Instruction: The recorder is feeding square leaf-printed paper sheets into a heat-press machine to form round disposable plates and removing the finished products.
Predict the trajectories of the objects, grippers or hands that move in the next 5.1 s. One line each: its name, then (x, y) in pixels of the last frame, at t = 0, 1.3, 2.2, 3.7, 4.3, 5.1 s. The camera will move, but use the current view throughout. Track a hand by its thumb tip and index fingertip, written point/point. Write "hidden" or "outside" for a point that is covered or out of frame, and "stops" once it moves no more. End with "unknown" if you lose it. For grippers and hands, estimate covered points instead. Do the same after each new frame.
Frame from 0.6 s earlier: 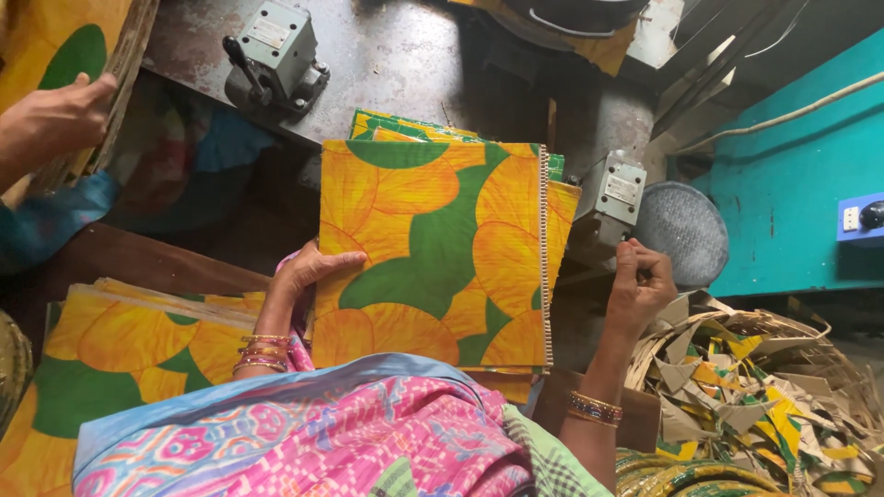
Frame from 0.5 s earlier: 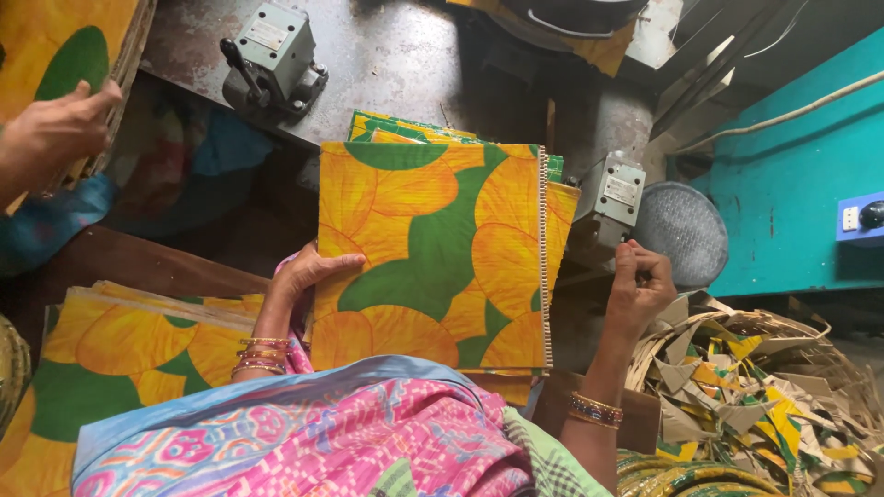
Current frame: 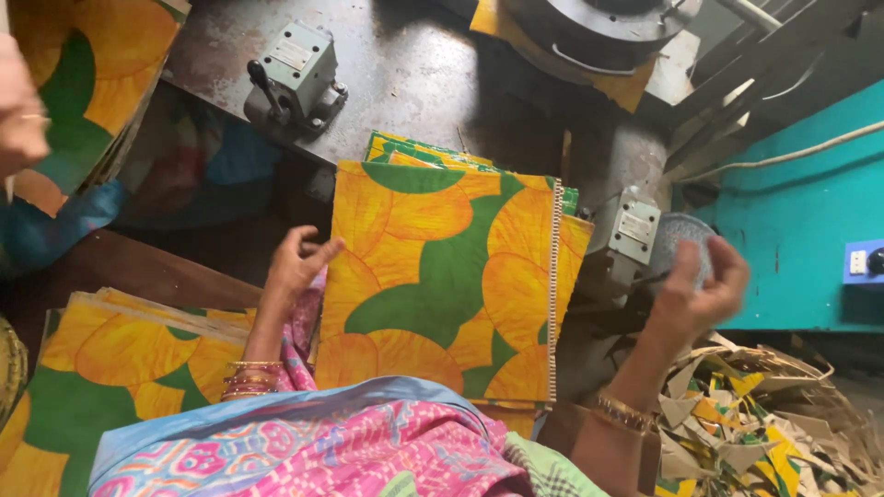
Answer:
round leaf-printed paper plate: hidden hidden hidden hidden (593, 28) (514, 200)
curved yellow paper offcut: (552, 66) (526, 139) hidden hidden hidden hidden
black press control lever: hidden hidden (710, 298) (701, 218) (710, 221) (703, 222)
left hand: (344, 251)/(321, 234) (431, 99)/(425, 124) (565, 352)/(568, 331) (535, 318)/(534, 291) (606, 150)/(600, 87) (414, 243)/(427, 221)
right hand: (680, 240)/(703, 238) (599, 169)/(601, 170) outside (686, 208)/(695, 213) (685, 217)/(692, 221) (695, 205)/(699, 209)

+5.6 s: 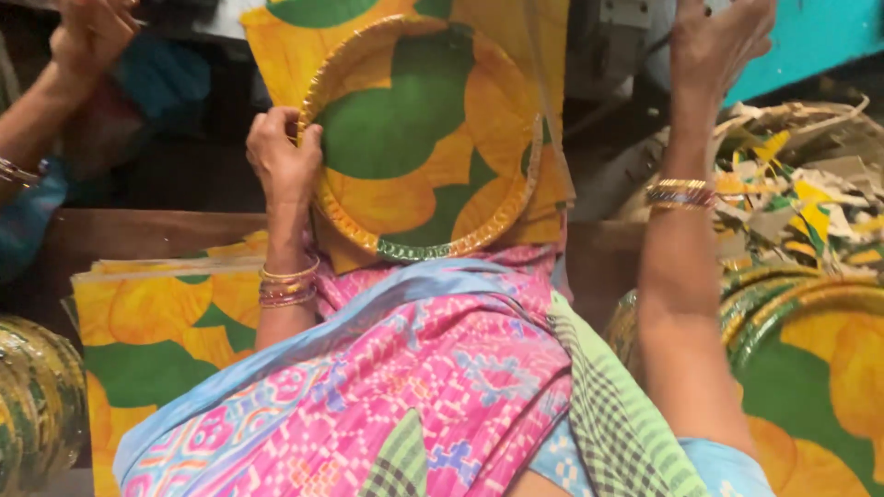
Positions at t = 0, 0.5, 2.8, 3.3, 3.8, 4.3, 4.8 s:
square leaf-printed paper sheet: (414, 90) (414, 90) (414, 90) (414, 90) (440, 115) (377, 27) (479, 36)
round leaf-printed paper plate: (420, 138) (501, 61) hidden hidden hidden hidden hidden
left hand: (317, 126)/(296, 115) (351, 27)/(342, 30) (356, 176)/(340, 172) (355, 158)/(332, 144) (347, 157)/(343, 134) (325, 170)/(305, 136) (286, 117)/(286, 89)
right hand: outside (641, 155)/(639, 149) unknown

